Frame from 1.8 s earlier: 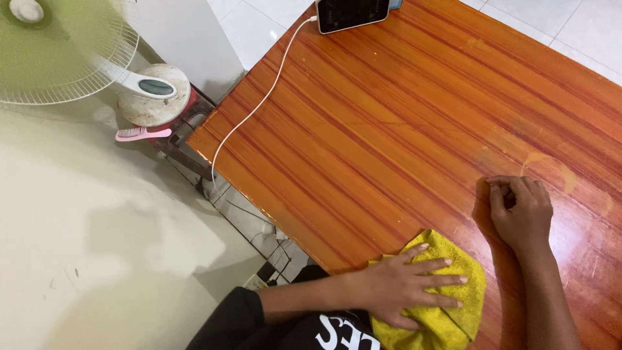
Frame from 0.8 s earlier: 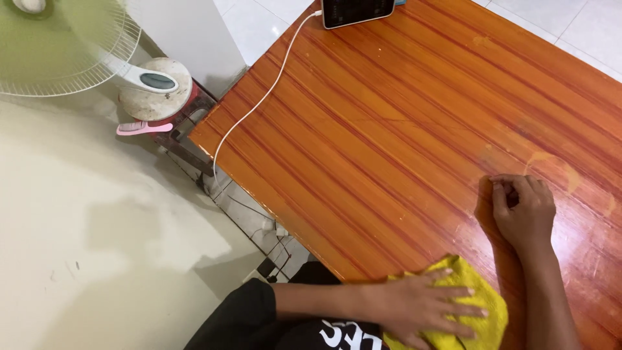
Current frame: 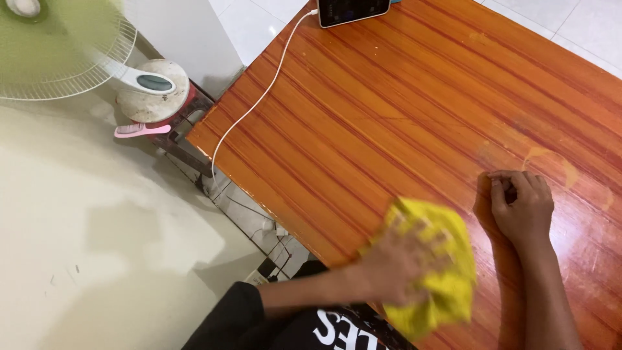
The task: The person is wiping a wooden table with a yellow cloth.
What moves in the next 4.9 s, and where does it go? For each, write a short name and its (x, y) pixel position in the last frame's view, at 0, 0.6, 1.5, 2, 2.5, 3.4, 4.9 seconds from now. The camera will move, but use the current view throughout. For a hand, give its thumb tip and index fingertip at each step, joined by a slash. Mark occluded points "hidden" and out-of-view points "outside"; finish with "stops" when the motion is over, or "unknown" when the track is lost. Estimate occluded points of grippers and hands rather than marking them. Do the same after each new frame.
yellow cloth: (421, 266) (307, 146) (386, 218) (367, 194) (421, 275) (446, 302) (421, 276)
left hand: (431, 299)/(454, 260) (329, 160)/(319, 129) (389, 243)/(401, 208) (382, 211)/(382, 171) (417, 307)/(452, 274) (444, 340)/(474, 299) (418, 305)/(445, 268)

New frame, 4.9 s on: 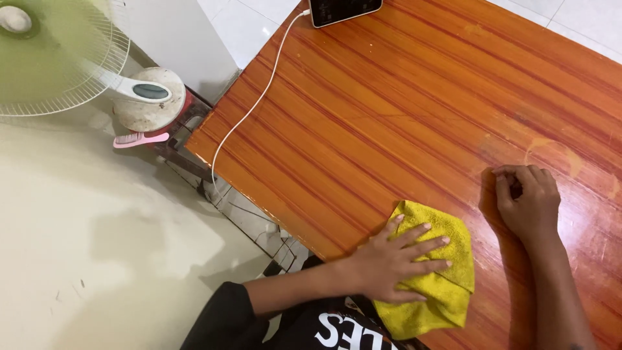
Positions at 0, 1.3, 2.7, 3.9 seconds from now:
yellow cloth: (424, 269) (441, 206) (415, 222) (540, 171)
left hand: (422, 298)/(447, 260) (450, 162)/(461, 133) (427, 123)/(429, 120) (428, 126)/(430, 124)
right hand: (500, 175)/(501, 177) (515, 177)/(517, 173) (403, 245)/(394, 211) (515, 175)/(529, 148)

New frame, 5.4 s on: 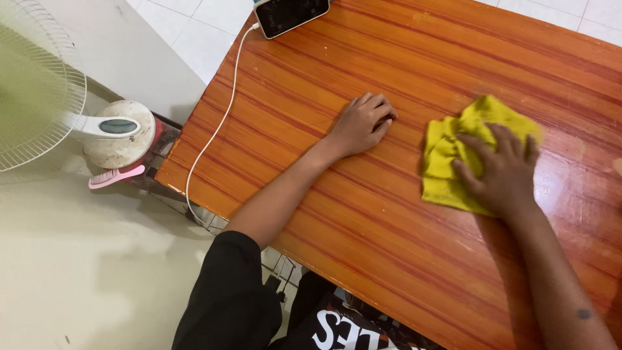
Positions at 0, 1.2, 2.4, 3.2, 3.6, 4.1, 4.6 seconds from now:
yellow cloth: (478, 156) (412, 192) (478, 152) (469, 155) (396, 205) (574, 149) (363, 251)
right hand: (449, 167)/(454, 138) (395, 206)/(395, 170) (452, 167)/(459, 136) (450, 168)/(457, 134) (379, 224)/(376, 184) (540, 144)/(568, 124) (355, 268)/(345, 238)

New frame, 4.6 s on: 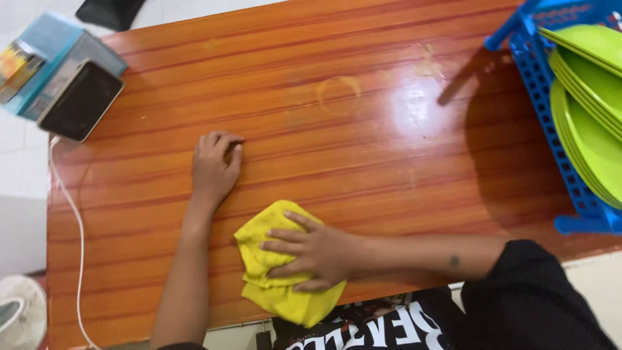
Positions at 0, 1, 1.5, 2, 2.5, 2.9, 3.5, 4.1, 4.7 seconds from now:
yellow cloth: (291, 262) (479, 159) (391, 225) (373, 240) (442, 186) (411, 201) (381, 225) (345, 237) (407, 202)
left hand: (238, 146)/(238, 141) (236, 139)/(238, 135) (236, 140)/(238, 134) (332, 175)/(337, 168) (407, 346)/(397, 346) outside/(378, 347) (371, 347)/(382, 338) (360, 338)/(379, 329) (353, 346)/(345, 339)
right hand: (294, 282)/(268, 264) (451, 175)/(457, 141) (391, 252)/(367, 219) (366, 259)/(353, 224) (415, 195)/(430, 165) (403, 213)/(403, 180) (377, 239)/(369, 207) (335, 269)/(326, 239) (383, 210)/(393, 173)

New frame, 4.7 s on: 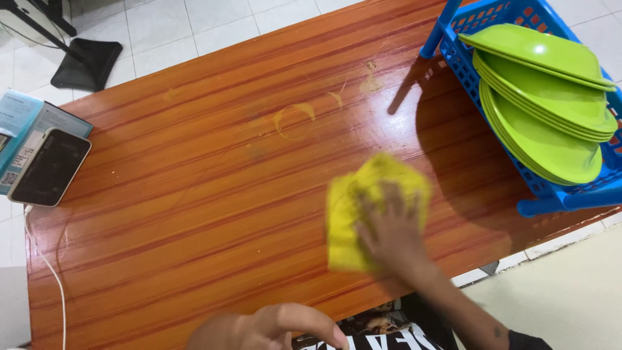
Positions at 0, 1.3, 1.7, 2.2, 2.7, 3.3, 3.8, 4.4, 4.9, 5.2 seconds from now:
yellow cloth: (376, 213) (421, 181) (344, 240) (373, 214) (434, 179) (391, 208) (309, 283) (341, 263) (324, 166) (268, 248)
left hand: outside outside outside (347, 333)/(353, 347) (363, 302)/(398, 285) (321, 151)/(313, 156) (322, 151)/(312, 157) (296, 155)/(292, 159) (154, 183)/(163, 188) (165, 182)/(168, 189)
right hand: (355, 225)/(358, 188) (397, 188)/(411, 160) (333, 254)/(326, 220) (354, 230)/(357, 192) (413, 186)/(425, 158) (381, 221)/(383, 194) (315, 308)/(301, 284) (342, 269)/(330, 235) (315, 179)/(308, 151) (274, 261)/(245, 245)

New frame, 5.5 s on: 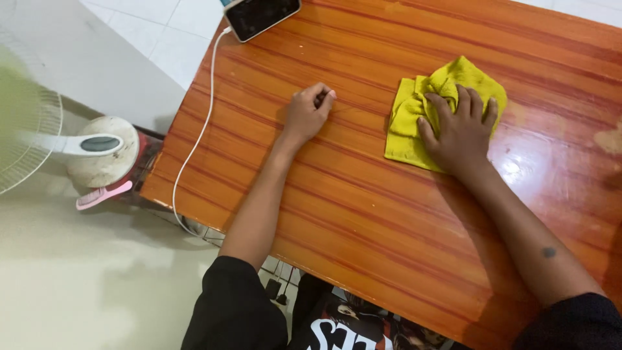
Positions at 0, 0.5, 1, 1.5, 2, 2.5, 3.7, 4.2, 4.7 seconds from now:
yellow cloth: (444, 115) (361, 191) (350, 203) (361, 191) (424, 122) (358, 190) (354, 198) (411, 140) (409, 129)
right hand: (417, 126)/(427, 99) (356, 210)/(338, 179) (346, 218)/(330, 193) (350, 212)/(335, 176) (401, 137)/(407, 106) (351, 206)/(335, 177) (341, 222)/(335, 194) (391, 149)/(399, 120) (397, 146)/(396, 112)

